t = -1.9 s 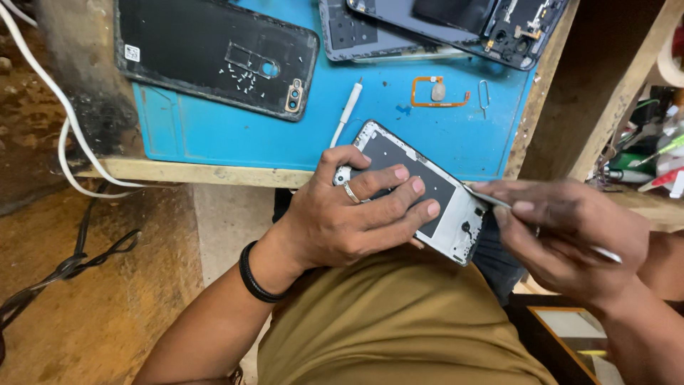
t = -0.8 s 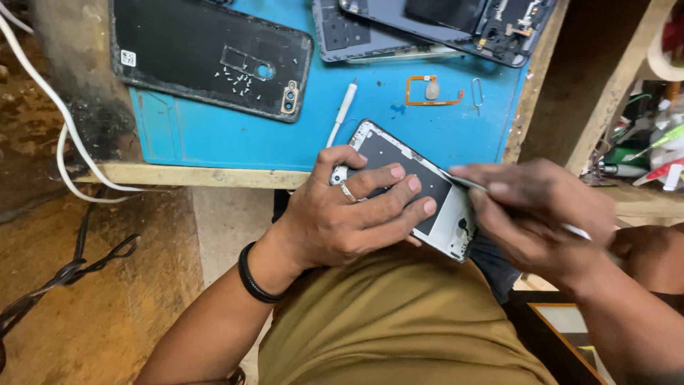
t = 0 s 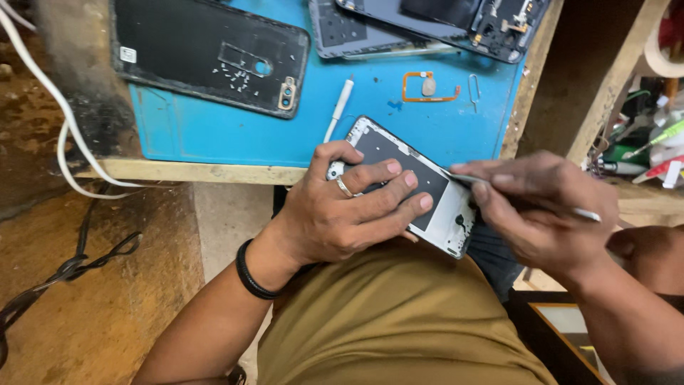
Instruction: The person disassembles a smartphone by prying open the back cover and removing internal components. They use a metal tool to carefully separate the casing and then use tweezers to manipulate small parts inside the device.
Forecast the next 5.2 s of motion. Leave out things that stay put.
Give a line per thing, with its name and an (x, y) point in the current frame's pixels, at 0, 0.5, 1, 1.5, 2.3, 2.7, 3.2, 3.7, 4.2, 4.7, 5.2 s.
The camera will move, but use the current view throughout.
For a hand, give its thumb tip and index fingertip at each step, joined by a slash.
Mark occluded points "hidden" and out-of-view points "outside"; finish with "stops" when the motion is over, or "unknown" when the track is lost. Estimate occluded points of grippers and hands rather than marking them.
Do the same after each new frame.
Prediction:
silver and black phone frame: (406, 187) (407, 188) (404, 188) (407, 189) (412, 200) (419, 208) (412, 205) (412, 203) stops
metal tweezers: (525, 197) (530, 212) (517, 199) (528, 218) (518, 228) (558, 234) (516, 257) (496, 237) (505, 241) (479, 223) (483, 225)
left hand: (409, 224)/(424, 201) (409, 222)/(425, 201) (411, 230)/(423, 201) (409, 225)/(425, 203) (413, 237)/(434, 211) (418, 247)/(438, 220) (416, 242)/(434, 216) (414, 240)/(434, 216) (414, 237)/(435, 215) (413, 228)/(434, 212) (416, 240)/(435, 214)
right hand: (484, 186)/(508, 186) (490, 199)/(508, 199) (473, 188)/(495, 186) (485, 201)/(507, 205) (481, 214)/(503, 213) (519, 221)/(540, 216) (478, 244)/(492, 235) (459, 223)/(477, 220) (467, 229)/(486, 223) (444, 212)/(464, 208) (447, 212)/(464, 206)

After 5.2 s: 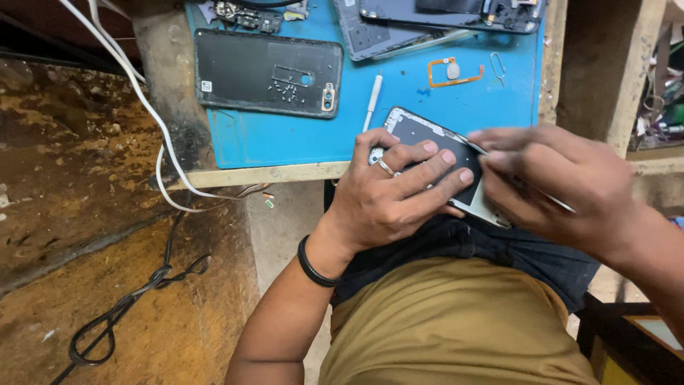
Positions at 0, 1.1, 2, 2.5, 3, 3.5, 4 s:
silver and black phone frame: (446, 167) (450, 168) (453, 172) (447, 166) (457, 159) (449, 164) (451, 162)
metal tweezers: (517, 175) (502, 162) (568, 183) (577, 182) (531, 224) (549, 190) (571, 163)
left hand: (455, 207)/(469, 175) (453, 203)/(463, 179) (450, 203)/(470, 178) (443, 204)/(456, 169) (458, 179)/(457, 166) (433, 117)/(412, 98) (434, 181)/(455, 158)
right hand: (480, 172)/(495, 160) (459, 154)/(484, 153) (521, 175)/(537, 168) (528, 179)/(534, 159) (493, 214)/(502, 202) (505, 172)/(522, 157) (511, 150)/(536, 136)

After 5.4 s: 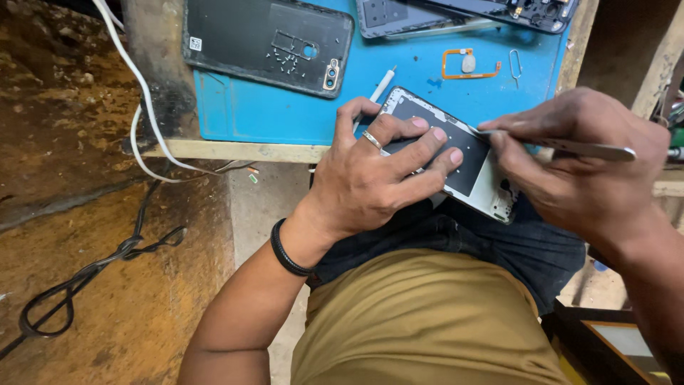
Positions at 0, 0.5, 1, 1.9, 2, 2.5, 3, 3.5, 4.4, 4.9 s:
metal tweezers: (555, 143) (545, 140) (526, 128) (519, 121) (525, 126) (510, 118) (514, 120) (493, 104) (560, 143) (563, 137)
right hand: (499, 132)/(519, 126) (492, 133)/(516, 126) (472, 122)/(497, 124) (465, 112)/(485, 114) (470, 118)/(494, 115) (452, 107)/(474, 106) (451, 106)/(475, 104) (443, 99)/(462, 96) (504, 135)/(532, 136) (506, 131)/(526, 127)

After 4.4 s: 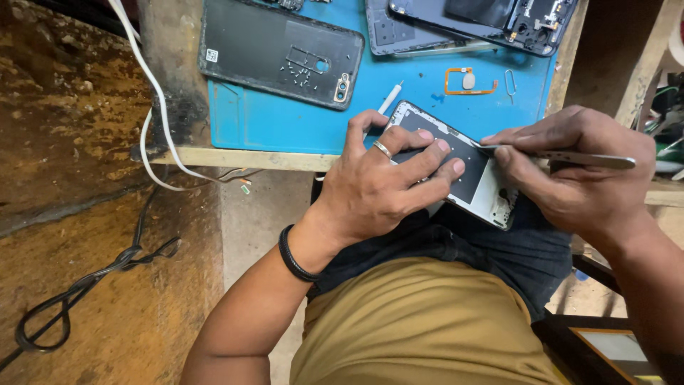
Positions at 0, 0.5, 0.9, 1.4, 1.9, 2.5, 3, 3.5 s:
metal tweezers: (556, 155) (557, 149) (559, 152) (556, 151) (577, 167) (550, 147) (579, 165) (574, 160)
right hand: (503, 146)/(530, 148) (505, 143)/(523, 140) (504, 144)/(533, 147) (500, 144)/(521, 142) (516, 149)/(542, 157) (496, 137)/(519, 140) (519, 150)/(544, 155) (516, 147)/(537, 150)

